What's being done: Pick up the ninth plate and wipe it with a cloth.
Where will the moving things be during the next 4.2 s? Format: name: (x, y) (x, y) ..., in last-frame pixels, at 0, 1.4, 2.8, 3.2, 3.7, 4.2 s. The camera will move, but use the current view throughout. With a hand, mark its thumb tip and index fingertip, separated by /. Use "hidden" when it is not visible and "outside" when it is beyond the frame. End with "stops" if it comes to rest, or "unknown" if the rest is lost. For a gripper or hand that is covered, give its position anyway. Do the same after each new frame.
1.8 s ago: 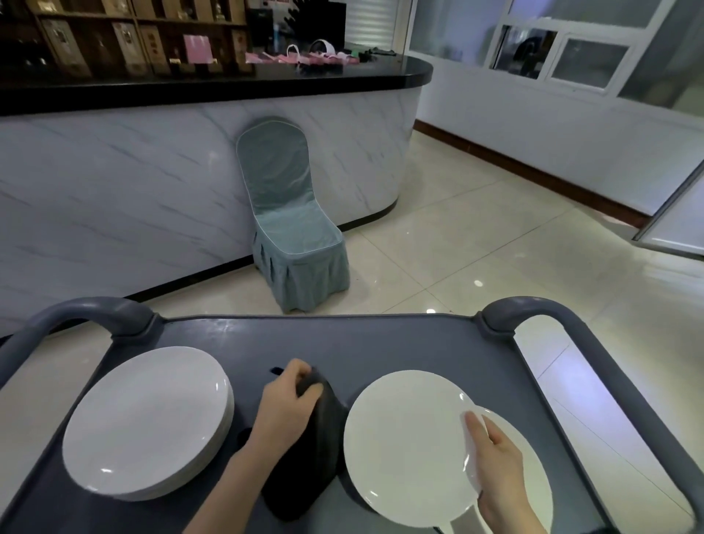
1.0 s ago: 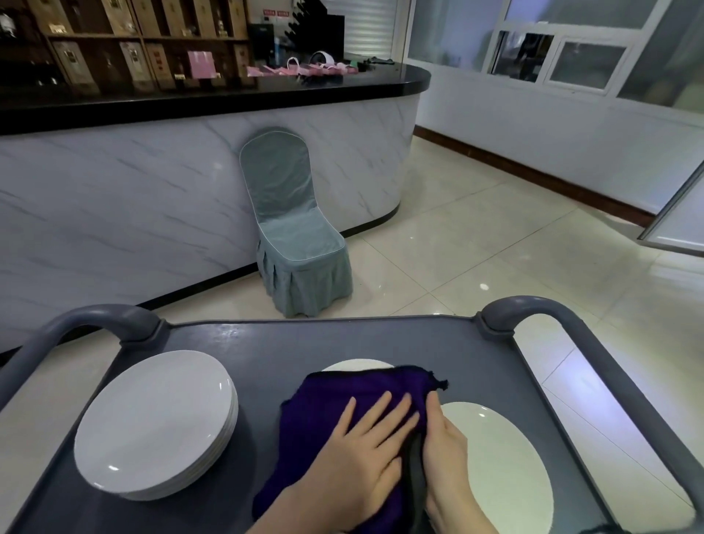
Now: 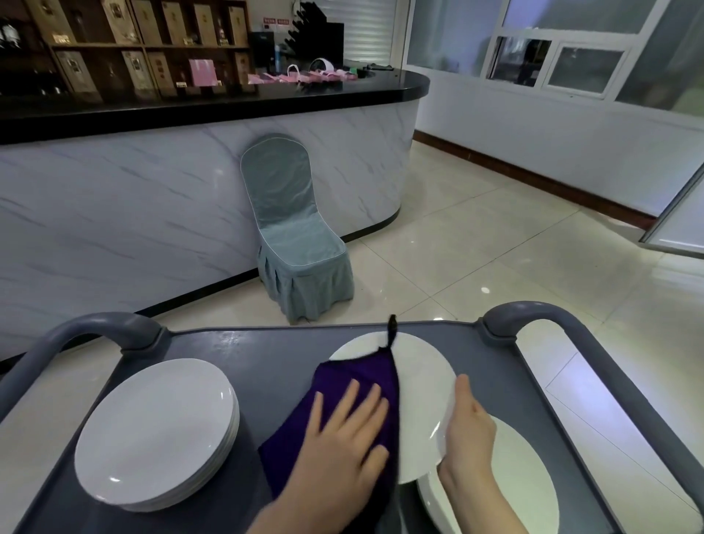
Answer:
white round plate: (387, 407) (378, 453) (365, 449) (361, 439) (347, 387) (350, 392)
purple and black cloth: (336, 435) (309, 452) (302, 440) (288, 445) (305, 442) (291, 444)
left hand: (381, 463)/(386, 417) (373, 390)/(349, 392) (339, 385)/(320, 399) (320, 376)/(311, 394) (286, 366)/(297, 389) (294, 364)/(303, 378)
right hand: (454, 375)/(433, 402) (373, 384)/(367, 401) (363, 376)/(378, 402) (375, 368)/(395, 399) (404, 366)/(394, 383) (401, 340)/(409, 377)

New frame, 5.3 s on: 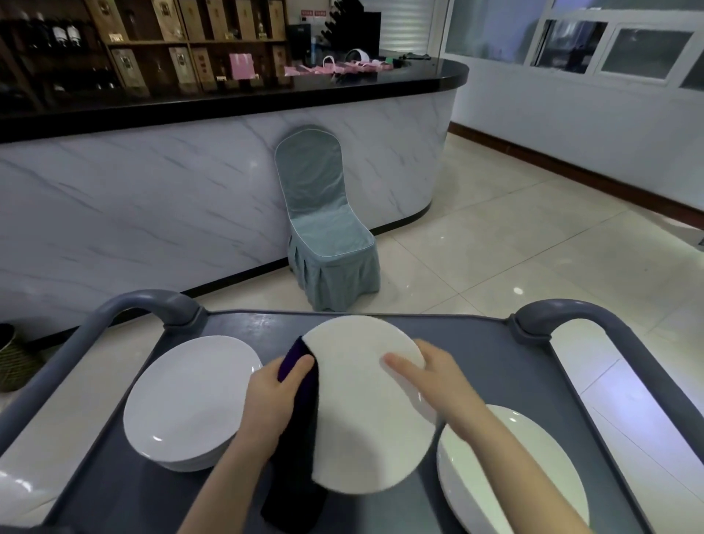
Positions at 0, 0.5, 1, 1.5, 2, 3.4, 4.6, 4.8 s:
white round plate: (363, 404) (354, 374) (346, 381) (376, 388) (407, 370) (427, 365) (229, 392) (210, 398)
purple and black cloth: (295, 440) (326, 449) (294, 437) (325, 402) (346, 395) (354, 444) (331, 441) (331, 441)
left hand: (309, 354)/(307, 380) (299, 378)/(305, 383) (284, 357)/(294, 368) (359, 359)/(342, 314) (387, 388)/(388, 337) (359, 395)/(373, 399) (151, 400)/(149, 374) (133, 411)/(136, 380)
right hand: (385, 352)/(389, 361) (409, 355)/(394, 361) (364, 443)/(346, 405) (382, 344)/(365, 374) (437, 327)/(413, 340) (477, 333)/(456, 360) (280, 385)/(263, 371) (257, 386)/(239, 372)

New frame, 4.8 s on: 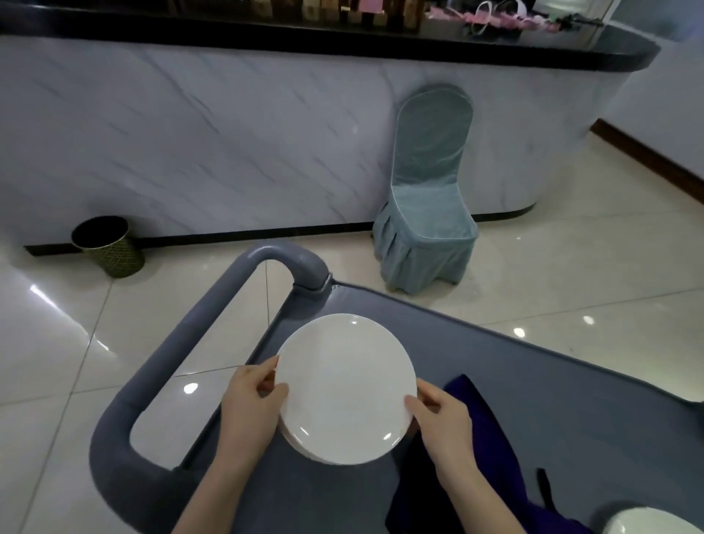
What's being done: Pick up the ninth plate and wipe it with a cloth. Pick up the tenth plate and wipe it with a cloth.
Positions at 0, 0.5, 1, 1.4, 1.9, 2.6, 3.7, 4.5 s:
white round plate: (345, 389) (340, 386) (323, 375) stops
white round plate: (651, 524) (651, 524) (651, 524) outside outside (552, 519) (541, 500) (535, 503)
purple and black cloth: (462, 473) (462, 473) (462, 473) (462, 473) (462, 473) (462, 473) (508, 478) (506, 485)
left hand: (282, 387)/(288, 353) (276, 383)/(272, 352) (470, 465)/(483, 461) outside outside (446, 521)/(417, 472) (533, 506)/(544, 467) (581, 498)/(594, 501)
right hand: (407, 401)/(401, 385) (402, 390)/(399, 371) (554, 475)/(548, 458) outside outside outside/(654, 529) (670, 527)/(648, 517) (673, 523)/(653, 529)

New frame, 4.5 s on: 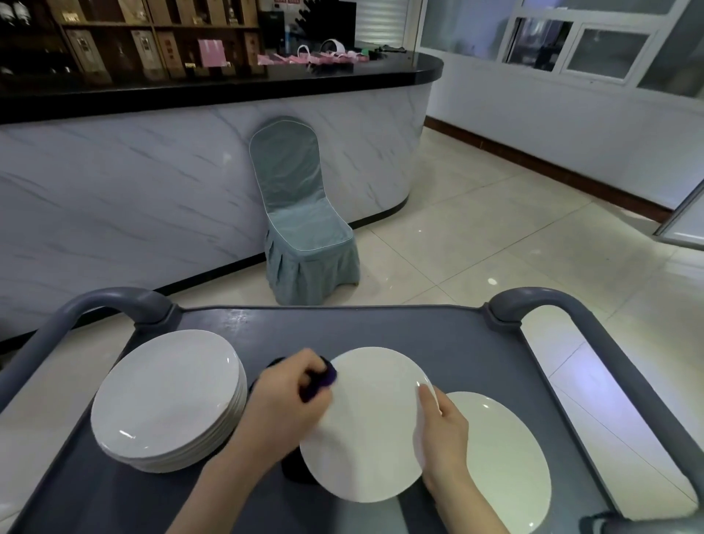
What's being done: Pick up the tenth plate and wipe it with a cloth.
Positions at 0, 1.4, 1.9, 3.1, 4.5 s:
white round plate: (368, 424) (357, 419) (352, 392) (347, 411) (381, 374)
purple and black cloth: (297, 410) (343, 396) (337, 416) (330, 408) (309, 425)
left hand: (326, 390)/(325, 386) (392, 417)/(405, 369) (388, 414)/(400, 366) (390, 399)/(395, 359) (319, 356)/(321, 371)
right hand: (418, 386)/(404, 395) (413, 376)/(397, 376) (411, 361)/(394, 381) (414, 363)/(392, 390) (438, 329)/(424, 328)

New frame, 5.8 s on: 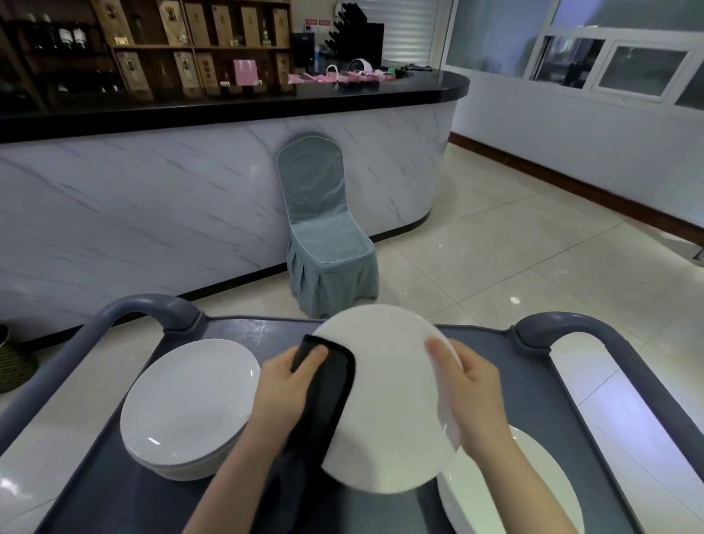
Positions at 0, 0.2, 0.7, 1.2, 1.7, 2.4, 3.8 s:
white round plate: (383, 399) (382, 415) (384, 371) (392, 430) (385, 451) (380, 399) (384, 433)
purple and black cloth: (308, 432) (314, 433) (335, 431) (321, 426) (320, 436) (312, 428) (307, 444)
left hand: (323, 347)/(324, 366) (332, 355)/(330, 376) (327, 361)/(335, 369) (370, 362)/(368, 373) (366, 380)/(356, 390) (333, 349)/(333, 361) (349, 378)/(344, 385)
right hand: (428, 340)/(424, 363) (416, 353)/(413, 374) (444, 359)/(428, 364) (393, 360)/(418, 384) (388, 374)/(412, 400) (406, 343)/(409, 354) (381, 363)/(402, 383)

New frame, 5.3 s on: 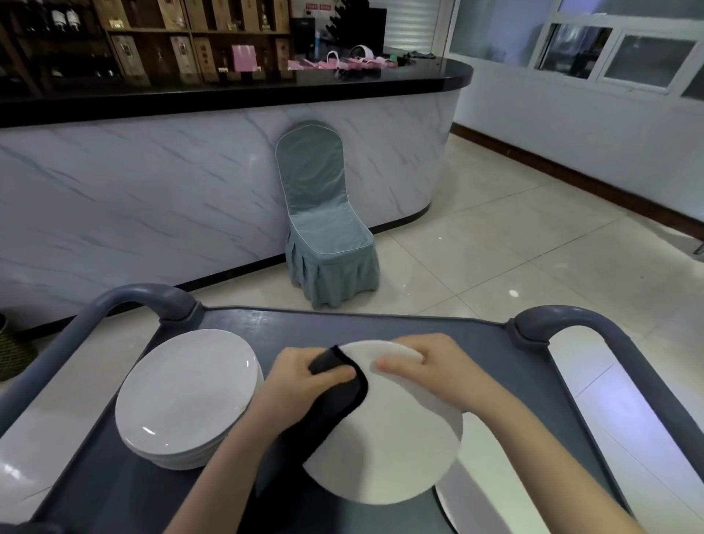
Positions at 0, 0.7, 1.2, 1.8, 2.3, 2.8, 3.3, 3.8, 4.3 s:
white round plate: (383, 422) (341, 357) (353, 372) (376, 360) (378, 376) (399, 395) (387, 389) (374, 370) (387, 332)
purple and black cloth: (306, 429) (303, 437) (306, 434) (333, 385) (334, 376) (301, 402) (287, 405) (291, 407) (307, 409)
left hand: (353, 368)/(334, 382) (295, 358)/(295, 356) (286, 335)/(307, 342) (397, 353)/(379, 294) (398, 352)/(389, 294) (343, 349)/(326, 310) (325, 340)/(311, 317) (337, 371)/(302, 329) (376, 405)/(354, 344)
right hand: (376, 357)/(394, 374) (391, 383)/(415, 335) (362, 411)/(338, 393) (410, 315)/(383, 340) (408, 327)/(385, 361) (436, 334)/(446, 385) (429, 329)/(431, 371) (417, 306)/(419, 342) (450, 301)/(422, 338)

